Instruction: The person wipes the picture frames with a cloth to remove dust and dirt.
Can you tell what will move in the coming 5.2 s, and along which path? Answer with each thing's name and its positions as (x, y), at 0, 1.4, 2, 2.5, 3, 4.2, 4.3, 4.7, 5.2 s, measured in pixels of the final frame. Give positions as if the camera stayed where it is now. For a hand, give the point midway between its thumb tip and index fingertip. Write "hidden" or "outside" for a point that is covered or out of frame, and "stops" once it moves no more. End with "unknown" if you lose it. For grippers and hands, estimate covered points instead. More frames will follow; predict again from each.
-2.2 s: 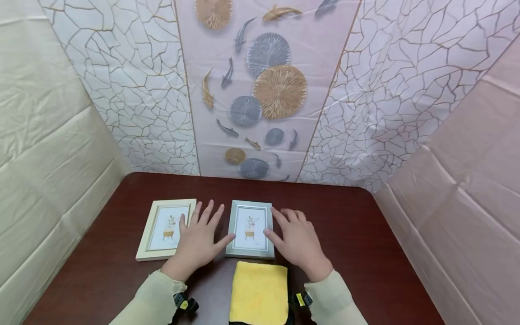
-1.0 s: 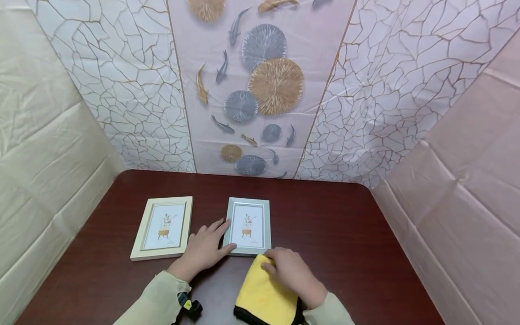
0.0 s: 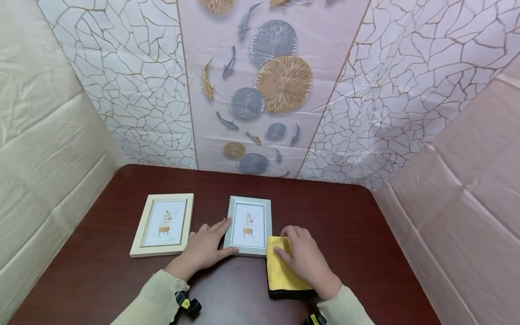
yellow cloth with black trim: (288, 269) (281, 258) (279, 246) (277, 232) (274, 221) (272, 214) (272, 214) (271, 213) (267, 213)
right hand: (282, 242) (278, 249) (278, 238) (277, 226) (276, 215) (275, 207) (275, 207) (272, 206) (268, 205)

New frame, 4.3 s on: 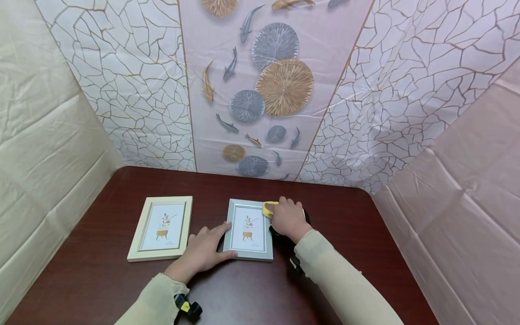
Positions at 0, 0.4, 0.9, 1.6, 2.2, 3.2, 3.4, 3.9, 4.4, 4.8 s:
yellow cloth with black trim: (272, 217) (270, 216) (266, 216) (258, 215) (249, 213) stops
right hand: (274, 209) (271, 209) (268, 208) (259, 207) (250, 207) stops

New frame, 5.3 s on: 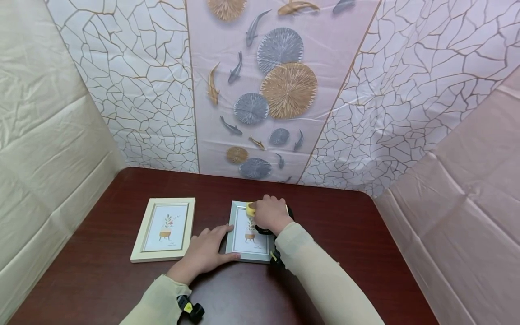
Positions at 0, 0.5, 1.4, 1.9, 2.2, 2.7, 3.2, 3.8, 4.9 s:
yellow cloth with black trim: (254, 217) (262, 218) (272, 220) (273, 221) (273, 224) (275, 230) (277, 236) (279, 248) (281, 266)
right hand: (258, 209) (266, 209) (275, 211) (276, 213) (275, 215) (277, 220) (278, 227) (279, 237) (280, 257)

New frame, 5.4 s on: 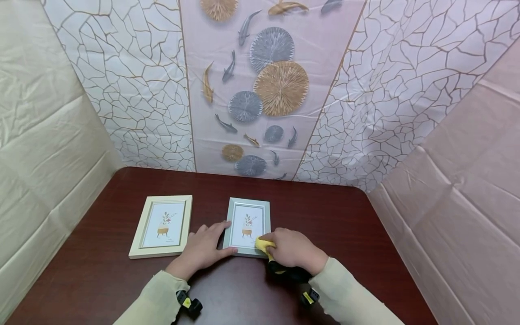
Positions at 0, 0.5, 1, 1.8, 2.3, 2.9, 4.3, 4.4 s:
yellow cloth with black trim: (270, 253) (266, 253) (264, 250) (263, 238) (263, 230) (261, 223) (256, 220) (254, 220)
right hand: (268, 244) (266, 246) (267, 243) (267, 229) (267, 221) (266, 216) (262, 217) (259, 217)

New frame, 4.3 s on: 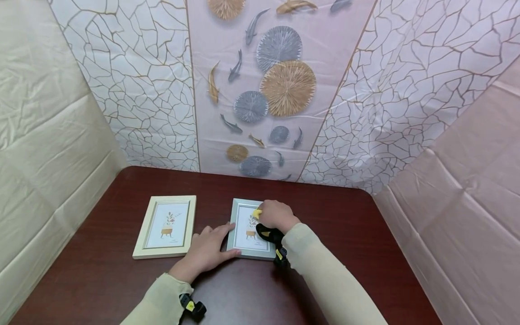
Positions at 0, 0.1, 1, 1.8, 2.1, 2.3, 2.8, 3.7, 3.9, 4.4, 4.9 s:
yellow cloth with black trim: (261, 221) (259, 221) (258, 224) (259, 240) (258, 247) (259, 252) (259, 253) (249, 253) (248, 252) (247, 246) (248, 235)
right hand: (267, 218) (263, 218) (260, 214) (260, 230) (260, 238) (260, 244) (262, 249) (251, 249) (251, 248) (251, 239) (252, 227)

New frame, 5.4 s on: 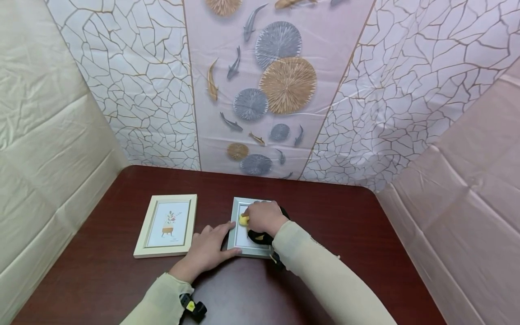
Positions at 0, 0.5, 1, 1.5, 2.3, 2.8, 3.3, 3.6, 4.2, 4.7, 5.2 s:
yellow cloth with black trim: (249, 227) (248, 222) (248, 219) (248, 219) (250, 232) (253, 242) (259, 250) (259, 251) (259, 249) (252, 258) (251, 260)
right hand: (251, 220) (251, 214) (252, 210) (251, 210) (252, 223) (257, 233) (263, 243) (263, 243) (259, 241) (252, 251) (252, 255)

